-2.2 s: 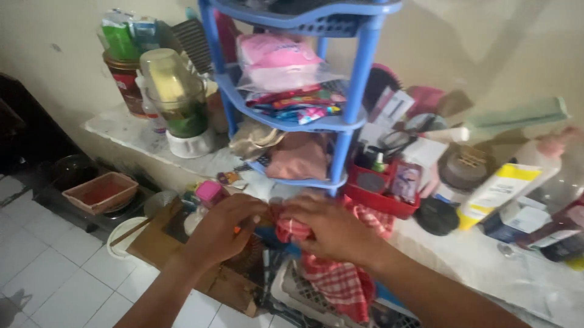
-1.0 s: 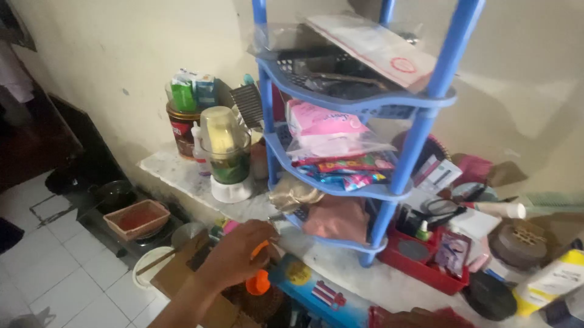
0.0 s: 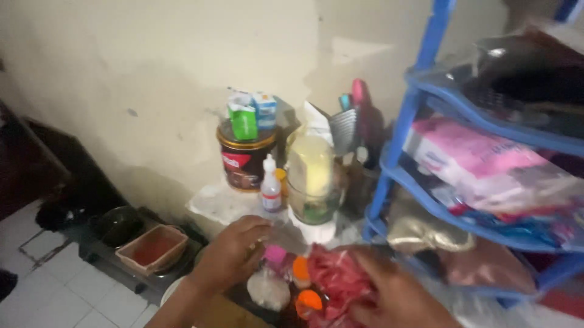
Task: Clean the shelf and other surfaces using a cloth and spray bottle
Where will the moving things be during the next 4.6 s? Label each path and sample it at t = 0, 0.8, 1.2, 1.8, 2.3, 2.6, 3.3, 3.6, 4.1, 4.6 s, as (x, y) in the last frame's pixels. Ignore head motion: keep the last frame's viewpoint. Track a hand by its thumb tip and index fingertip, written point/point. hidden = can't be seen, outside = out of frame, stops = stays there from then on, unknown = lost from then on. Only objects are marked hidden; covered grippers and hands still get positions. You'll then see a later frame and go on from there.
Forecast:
red checkered cloth: (338, 284) (229, 213) (230, 221) (221, 221) (187, 241) (231, 215) (226, 211) (218, 223) (226, 218) (221, 216)
left hand: (265, 249)/(273, 236) (211, 175)/(226, 172) (213, 172)/(231, 169) (215, 170)/(231, 169) (219, 172)/(233, 170) (216, 171)/(233, 169) (217, 174)/(231, 171) stops
right hand: (351, 310)/(335, 258) (236, 215)/(224, 186) (231, 217)/(230, 200) (223, 213)/(220, 194) (202, 250)/(184, 223) (240, 221)/(229, 189) (234, 221)/(224, 193) (231, 236)/(220, 210) (237, 226)/(228, 205) (234, 229)/(222, 204)

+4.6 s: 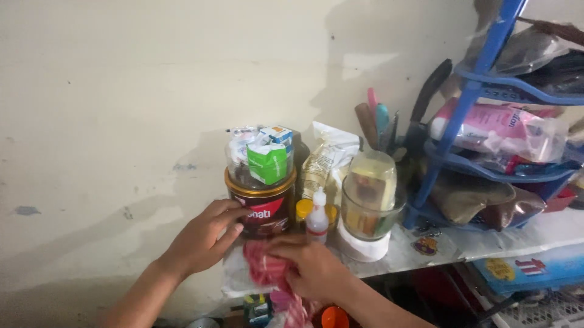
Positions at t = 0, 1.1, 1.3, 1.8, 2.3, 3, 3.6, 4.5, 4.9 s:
red checkered cloth: (270, 269) (266, 274) (258, 288) (398, 285) (406, 272) (405, 246) (408, 247) (409, 241) (413, 244)
small clear nozzle bottle with red label: (318, 219) (318, 219) (318, 219) (318, 219) (318, 219) (319, 217) (324, 200) (321, 175) (320, 168)
left hand: (240, 225)/(249, 212) (244, 221)/(251, 207) (245, 221)/(253, 206) (286, 252)/(295, 239) (308, 257)/(316, 243) (317, 227)/(308, 201) (320, 195)/(311, 183) (319, 173)/(317, 152) (317, 175)/(309, 144)
right hand: (294, 275)/(262, 256) (281, 285)/(256, 261) (282, 299)/(252, 285) (415, 286)/(390, 265) (436, 277)/(398, 253) (418, 260)/(394, 227) (419, 260)/(397, 228) (414, 251)/(398, 230) (415, 254)/(399, 233)

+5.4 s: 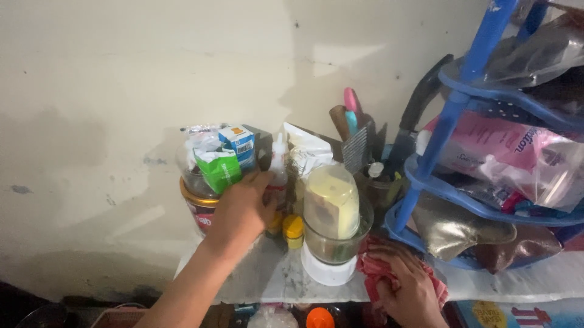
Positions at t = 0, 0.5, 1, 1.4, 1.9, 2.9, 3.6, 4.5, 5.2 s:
red checkered cloth: (383, 270) (380, 272) (377, 273) (406, 273) outside outside outside outside outside
left hand: (275, 195)/(276, 178) (288, 210)/(289, 192) (316, 245)/(309, 212) (385, 306)/(388, 297) outside outside outside outside outside
right hand: (387, 283)/(370, 255) (385, 277)/(369, 255) (377, 272)/(371, 241) (432, 291)/(421, 279) outside outside outside outside outside

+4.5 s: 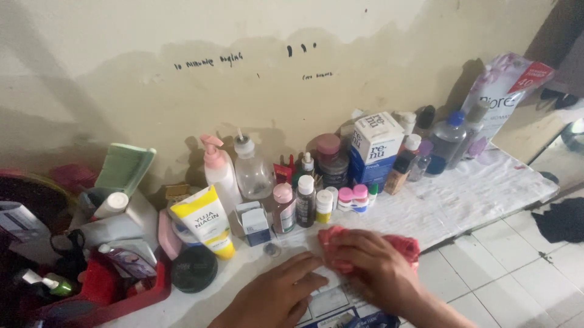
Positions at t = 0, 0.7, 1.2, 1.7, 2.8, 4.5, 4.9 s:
red checkered cloth: (360, 249) (477, 213) (502, 186) (385, 239) (539, 221) (372, 294) (414, 286)
left hand: (305, 302)/(326, 282) (313, 298)/(328, 288) (319, 297)/(328, 288) (313, 290)/(327, 281) (313, 298)/(330, 285) (298, 276)/(323, 271) (293, 276)/(317, 277)
right hand: (338, 269)/(330, 256) (472, 211)/(464, 192) (496, 186)/(484, 172) (377, 250)/(368, 241) (492, 201)/(496, 199) outside (403, 287)/(393, 280)

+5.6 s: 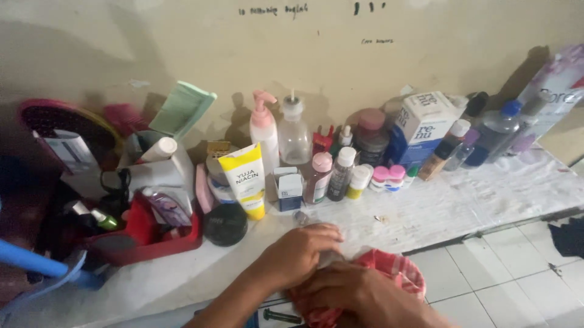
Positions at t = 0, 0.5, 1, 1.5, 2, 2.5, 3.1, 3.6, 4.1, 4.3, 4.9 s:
red checkered cloth: (379, 278) (392, 279) (390, 281) (407, 279) (372, 261) (417, 238) (339, 272) (347, 247) (367, 251) (372, 226) (390, 252)
left hand: (310, 253)/(343, 250) (313, 248)/(339, 254) (321, 253)/(345, 249) (314, 249)/(341, 254) (286, 268)/(306, 247) (260, 275)/(277, 252) (256, 274)/(271, 255) (263, 272)/(275, 252) (249, 286)/(279, 258) (252, 286)/(281, 258) (265, 281)/(279, 258)
right hand: (317, 320)/(299, 308) (414, 284)/(374, 274) (326, 303)/(305, 299) (412, 274)/(383, 259) (339, 267)/(321, 236) (422, 240)/(407, 218) (306, 274)/(294, 249) (341, 256)/(331, 231) (336, 248)/(325, 227) (361, 232)/(354, 219) (351, 242)/(342, 231)

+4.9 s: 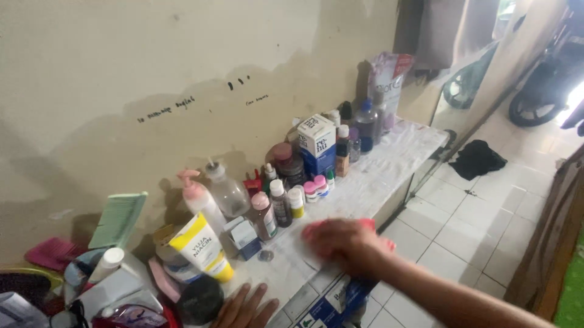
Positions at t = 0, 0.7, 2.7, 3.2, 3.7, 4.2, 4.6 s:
red checkered cloth: (349, 239) (406, 164) (403, 159) (333, 232) (320, 240) (311, 254) (312, 241)
left hand: (273, 324)/(275, 298) (282, 315)/(287, 294) unknown
right hand: (320, 248)/(309, 243) (396, 162)/(391, 155) (413, 154)/(405, 152) (291, 271)/(279, 261) (291, 264)/(280, 256) (280, 288)/(272, 270) (313, 248)/(300, 241)

